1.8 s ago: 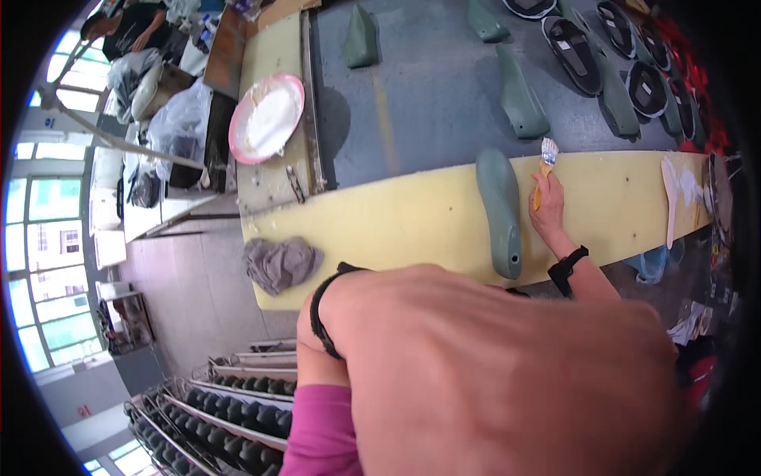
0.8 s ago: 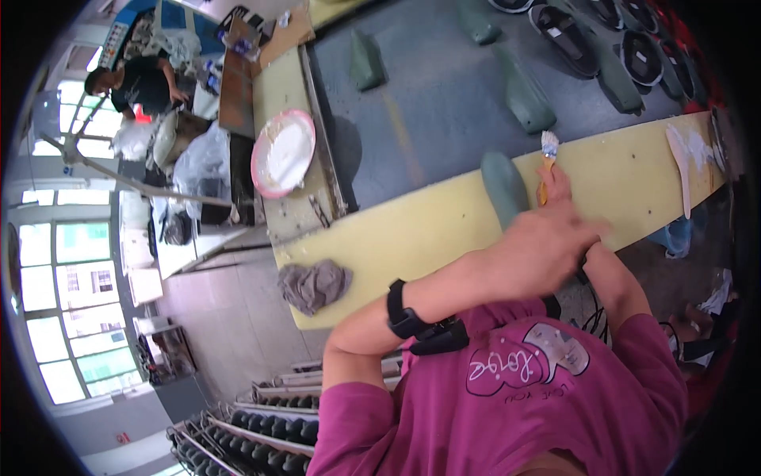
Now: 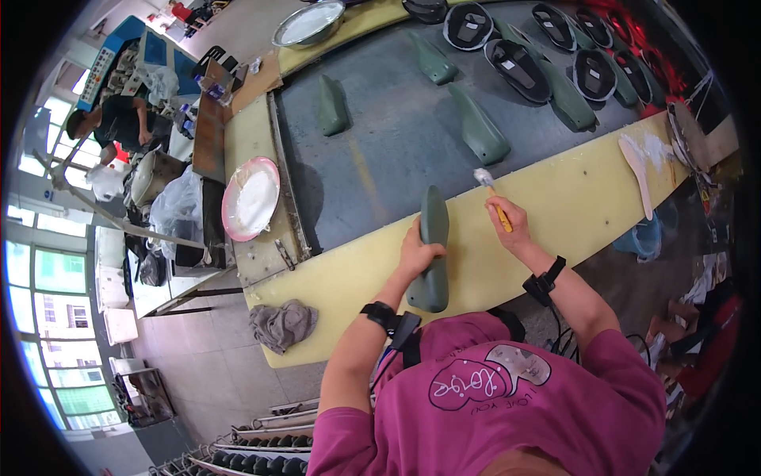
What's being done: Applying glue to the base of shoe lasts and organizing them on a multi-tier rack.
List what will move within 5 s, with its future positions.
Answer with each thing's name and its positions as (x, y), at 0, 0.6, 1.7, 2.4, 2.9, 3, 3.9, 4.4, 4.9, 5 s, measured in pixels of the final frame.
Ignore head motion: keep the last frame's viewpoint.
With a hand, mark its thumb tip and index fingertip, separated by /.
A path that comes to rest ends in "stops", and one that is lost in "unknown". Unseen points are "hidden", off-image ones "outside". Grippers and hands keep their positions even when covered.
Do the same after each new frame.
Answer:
yellow-handled glue brush: (493, 198) (467, 217) (475, 213) (370, 256) (259, 243) (264, 239) (270, 250) stops
multi-tier metal rack: (250, 452) (250, 452) (250, 452) (250, 452) (250, 452) (250, 452) (250, 452) outside outside outside
green shoe last: (432, 250) (389, 245) (375, 173) stops
left hand: (438, 249)/(420, 217) (392, 263)/(397, 228) (383, 170)/(367, 152) (323, 327)/(304, 307) (320, 311)/(293, 312) (322, 311)/(296, 310) (371, 427)/(353, 433) outside outside outside
right hand: (491, 207)/(491, 199) (467, 217)/(466, 222) (479, 215)/(474, 221) (385, 255)/(381, 253) (283, 245)/(269, 240) (286, 239)/(271, 234) (275, 336)/(256, 334) outside outside outside

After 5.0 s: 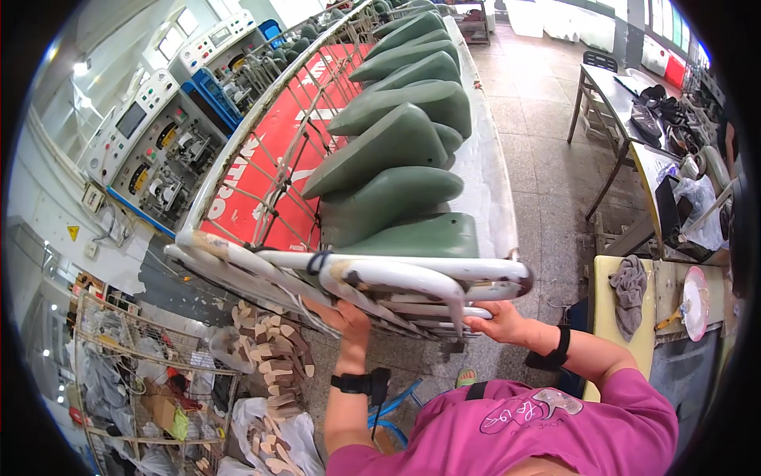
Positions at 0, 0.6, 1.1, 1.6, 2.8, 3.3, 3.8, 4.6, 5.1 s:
multi-tier metal rack: (363, 190) (338, 185) (334, 191) stops
green shoe last: (407, 107) (407, 107) (319, 147) (324, 164) (607, 386) (634, 430) (591, 451) hidden hidden
green shoe last: (378, 150) (378, 150) (378, 150) (262, 202) (606, 293) (637, 412) (613, 393) hidden hidden
left hand: (340, 299)/(303, 282) (273, 287)/(260, 274) (205, 314)/(191, 300) (252, 218)/(270, 183) (649, 306)/(660, 275) (635, 446)/(653, 434) (600, 415)/(627, 399) (561, 358)/(567, 343) (458, 302)/(453, 278)
right hand: (465, 323)/(461, 308) (401, 343)/(394, 325) (320, 163)/(313, 136) (337, 161)/(336, 149) (612, 408)/(596, 400) (649, 451)/(649, 432) (590, 456)/(612, 447) (625, 402)/(624, 388) (458, 231)/(444, 206)

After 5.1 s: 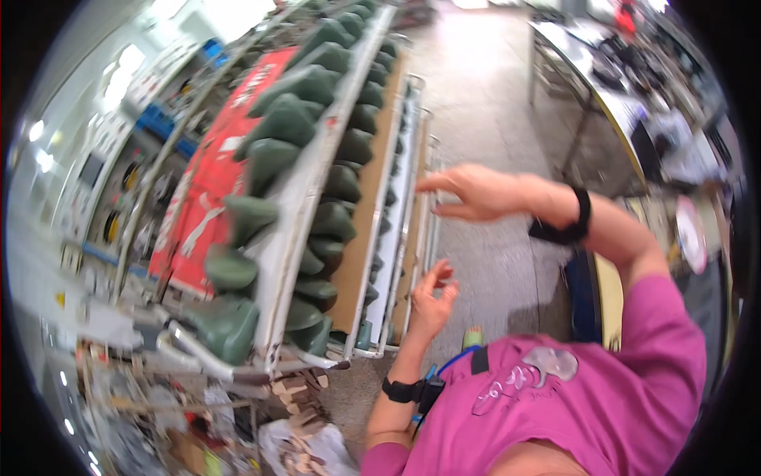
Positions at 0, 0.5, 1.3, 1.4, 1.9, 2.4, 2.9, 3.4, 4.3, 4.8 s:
green shoe last: (295, 87) (295, 87) (295, 87) (295, 87) (295, 87) (279, 92) (342, 76) (475, 214) (471, 270) (588, 318)
green shoe last: (278, 125) (278, 125) (278, 125) (278, 125) (278, 125) (278, 125) (278, 125) (278, 125) (447, 130) (633, 366)
left hand: (454, 283)/(444, 260) (549, 251)/(549, 233) (615, 239)/(615, 217) (624, 249)/(626, 221) (556, 271)/(566, 249) (482, 236)/(473, 215) (459, 200)/(449, 178) (468, 217)/(480, 210) (458, 268)/(471, 263) (582, 309)/(579, 308)
right hand: (439, 212)/(419, 189) (631, 240)/(640, 225) (630, 246)/(627, 241) (637, 233)/(633, 229) (627, 230)/(635, 210) (317, 89)/(303, 70) (379, 64)/(378, 62) (499, 181)/(491, 159) (475, 149)/(464, 129) (630, 380)/(616, 369)

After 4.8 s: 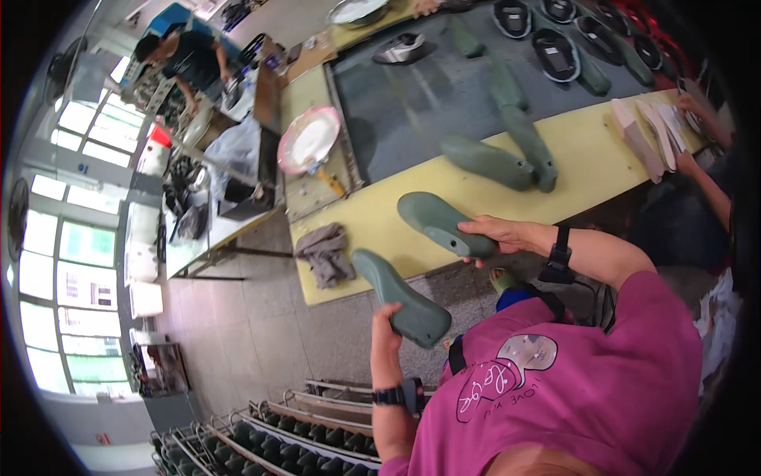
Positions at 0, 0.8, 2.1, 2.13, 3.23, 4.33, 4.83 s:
yellow-handled glue brush: (325, 178) (325, 178) (346, 137) (350, 131) (334, 133) (480, 119) (538, 142)
green shoe last: (487, 162) (515, 157) hidden hidden hidden (512, 146) (512, 146)
green shoe last: (402, 300) (430, 222) (424, 221) (423, 220) (422, 214) (419, 192) (411, 133)
green shoe last: (445, 225) (466, 180) stops
left hand: (396, 304)/(398, 297) (424, 224)/(420, 222) (430, 214)/(410, 199) (429, 212)/(410, 197) (430, 205)/(410, 193) (420, 183)/(417, 171) (412, 118)/(409, 117)
right hand: (461, 224)/(453, 241) (529, 171)/(518, 155) (359, 160)/(353, 155) (360, 152)/(354, 146) (339, 138)/(339, 139) (485, 137)/(478, 129) (534, 173)/(533, 156)

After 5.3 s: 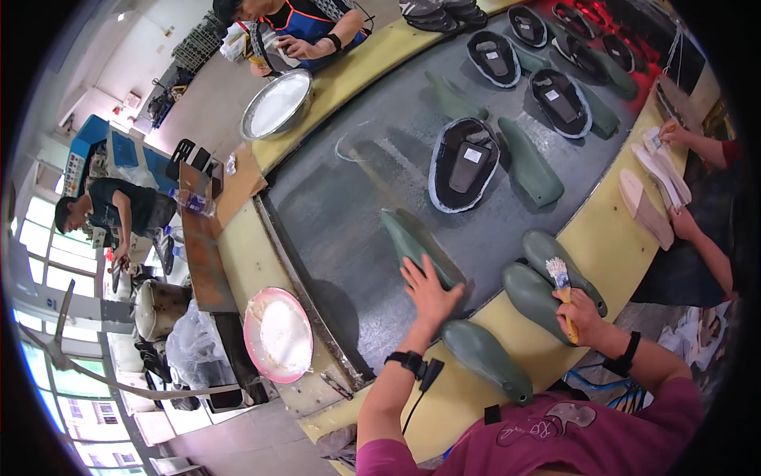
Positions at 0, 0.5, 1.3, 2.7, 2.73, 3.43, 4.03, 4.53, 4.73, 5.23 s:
yellow-handled glue brush: (565, 296) (559, 300) (537, 296) (571, 287) (572, 286) (566, 284) (557, 295) (525, 318) (521, 315) (556, 280)
green shoe last: (535, 300) (535, 300) (535, 300) (535, 300) (535, 300) (539, 305) (515, 333) (504, 394) (469, 407) (420, 378)
green shoe last: (421, 250) (365, 186) (403, 167) stops
green shoe last: (485, 358) (485, 358) (474, 382) (450, 233) (450, 236) (480, 226) stops
left hand: (448, 279)/(410, 254) (407, 219)/(387, 200) (459, 373)/(438, 356) (434, 227)/(422, 217) (435, 226)/(420, 216) (550, 323)/(505, 298) (511, 311)/(481, 304) (499, 375)/(481, 337) (471, 384)/(450, 350) (459, 391)/(431, 371)
right hand: (560, 320)/(559, 311) (558, 328)/(558, 321) (542, 316)/(539, 310) (567, 312)/(566, 302) (566, 312)/(565, 301) (561, 310)/(562, 300) (554, 316)/(553, 311) (531, 313)/(527, 314) (522, 314)/(520, 313) (558, 304)/(554, 297)

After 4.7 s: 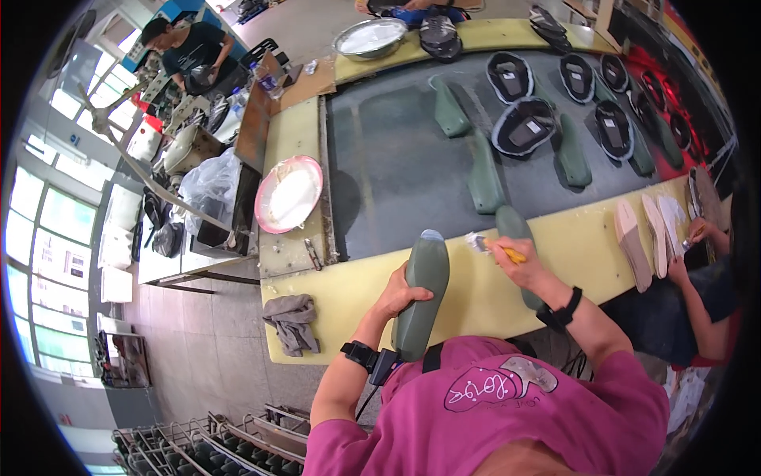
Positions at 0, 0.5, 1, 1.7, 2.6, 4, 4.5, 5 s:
yellow-handled glue brush: (495, 248) (535, 248) (538, 256) (536, 261) (531, 258) (486, 272) (361, 245) (315, 234)
green shoe last: (520, 250) (520, 250) (520, 250) (520, 250) (462, 273) (391, 200) (385, 203) (385, 203)
green shoe last: (421, 294) (392, 260) (377, 181) (367, 134) stops
left hand: (430, 292)/(425, 262) (415, 310)/(401, 275) (395, 222)/(383, 192) (405, 182)/(396, 170) (467, 269)/(454, 241) (395, 226)/(384, 209) (301, 311)/(290, 307) (305, 307)/(289, 294)
right hand: (496, 247)/(495, 246) (529, 272)/(528, 261) (532, 276)/(531, 266) (527, 281)/(526, 272) (528, 265)/(528, 262) (484, 282)/(484, 278) (369, 263)/(362, 253) (330, 253)/(313, 247)

